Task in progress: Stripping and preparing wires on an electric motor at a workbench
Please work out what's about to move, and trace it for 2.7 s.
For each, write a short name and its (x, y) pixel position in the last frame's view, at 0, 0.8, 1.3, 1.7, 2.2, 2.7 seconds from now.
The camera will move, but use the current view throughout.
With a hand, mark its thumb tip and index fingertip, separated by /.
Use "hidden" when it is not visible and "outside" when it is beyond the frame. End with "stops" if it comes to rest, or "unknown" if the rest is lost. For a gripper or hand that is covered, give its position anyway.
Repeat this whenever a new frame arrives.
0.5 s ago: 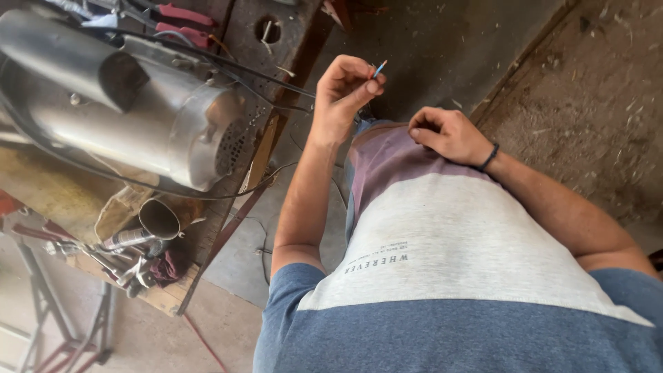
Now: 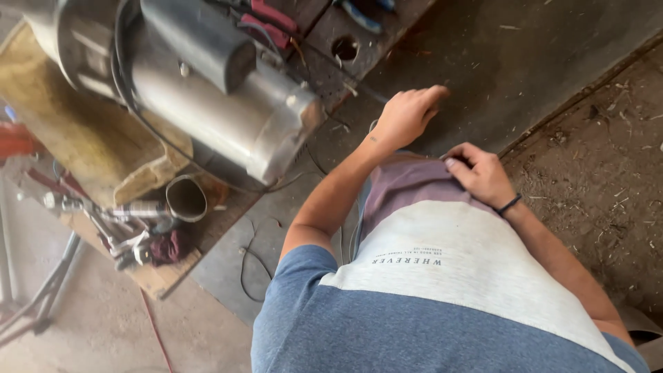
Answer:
black power cable with blue and orange wire ends: (365, 89) (377, 106) (377, 106) (377, 106) (377, 106) hidden
left hand: (436, 113)/(444, 96) (439, 147)/(430, 133) (418, 231)/(415, 228) (400, 273)/(397, 269) (324, 245)/(321, 239) (141, 256)/(144, 257)
right hand: (449, 162)/(445, 156) (471, 128)/(462, 122) (441, 183)/(428, 177) (411, 261)/(398, 251) (346, 207)/(335, 201) (293, 181)/(291, 173)

